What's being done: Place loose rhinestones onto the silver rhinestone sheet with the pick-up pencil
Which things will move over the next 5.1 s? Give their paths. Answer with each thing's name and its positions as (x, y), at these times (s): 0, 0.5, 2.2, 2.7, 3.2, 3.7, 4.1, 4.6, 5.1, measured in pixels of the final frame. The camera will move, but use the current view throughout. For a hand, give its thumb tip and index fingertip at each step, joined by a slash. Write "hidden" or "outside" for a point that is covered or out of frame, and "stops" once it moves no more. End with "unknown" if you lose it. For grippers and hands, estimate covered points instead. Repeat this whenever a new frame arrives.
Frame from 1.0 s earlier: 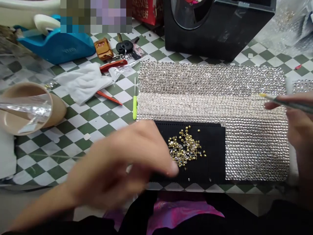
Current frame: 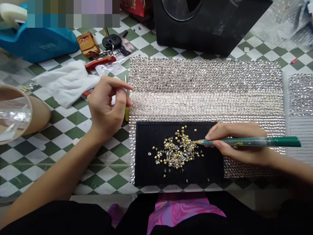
green pick-up pencil: (248, 142) (246, 141) (299, 81) (301, 83) (297, 83) (294, 84) (294, 85) (294, 85) (269, 152)
left hand: (128, 88)/(132, 89) (127, 90)/(133, 90) (120, 85)/(131, 77) (101, 29)/(102, 9) (109, 20)/(116, 13) (97, 11)/outside (89, 6)/(89, 5) (89, 12)/(88, 11) (80, 17)/outside
right hand: (212, 144)/(209, 144) (212, 144)/(208, 143) (284, 79)/(279, 86) (278, 81)/(273, 84) (277, 80)/(271, 84) (275, 80)/(269, 83) (276, 81)/(269, 83) (275, 80)/(268, 83) (237, 144)/(233, 132)

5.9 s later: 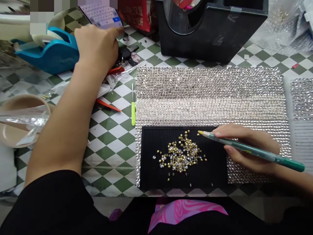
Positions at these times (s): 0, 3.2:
green pick-up pencil: (251, 151) (304, 101)
right hand: (224, 145)/(216, 139) (283, 97)/(275, 93)

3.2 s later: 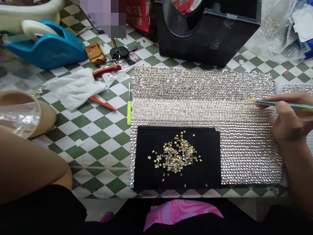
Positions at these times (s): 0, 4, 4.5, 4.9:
green pick-up pencil: (291, 106) (308, 104) (299, 107) (304, 106)
right hand: (273, 101)/(266, 97) (289, 101)/(281, 99) (273, 102)/(267, 97) (282, 102)/(276, 94)

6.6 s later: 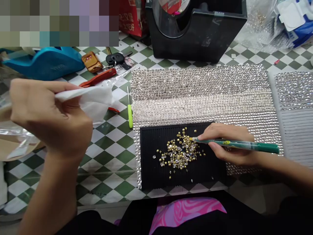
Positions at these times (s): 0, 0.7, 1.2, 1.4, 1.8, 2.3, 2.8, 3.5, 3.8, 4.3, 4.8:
green pick-up pencil: (236, 144) (263, 134) (238, 144) (233, 143) (248, 138) (234, 146) (291, 99) (291, 95) (292, 100) (236, 139) (232, 143)
white tissue: (88, 102) (102, 99) (104, 104) (104, 102) (103, 99) (105, 100) (106, 99) (109, 101) (109, 102) stops
left hand: (74, 91)/(74, 87) (102, 96)/(85, 99) (99, 93)/(91, 106) (105, 97)/(93, 105) (102, 99)/(91, 100) (108, 105)/(97, 101) (107, 102)/(95, 101) (107, 106)/(97, 101) (109, 105)/(95, 106) (112, 105)/(97, 106) (114, 106)/(98, 107)
right hand: (209, 143)/(200, 142) (225, 133)/(218, 132) (210, 146)/(202, 146) (208, 144)/(198, 142) (217, 138)/(207, 137) (207, 146)/(199, 142) (274, 98)/(269, 92) (271, 93)/(264, 89) (284, 100)/(278, 90) (208, 139)/(199, 136) (205, 142)/(196, 139)

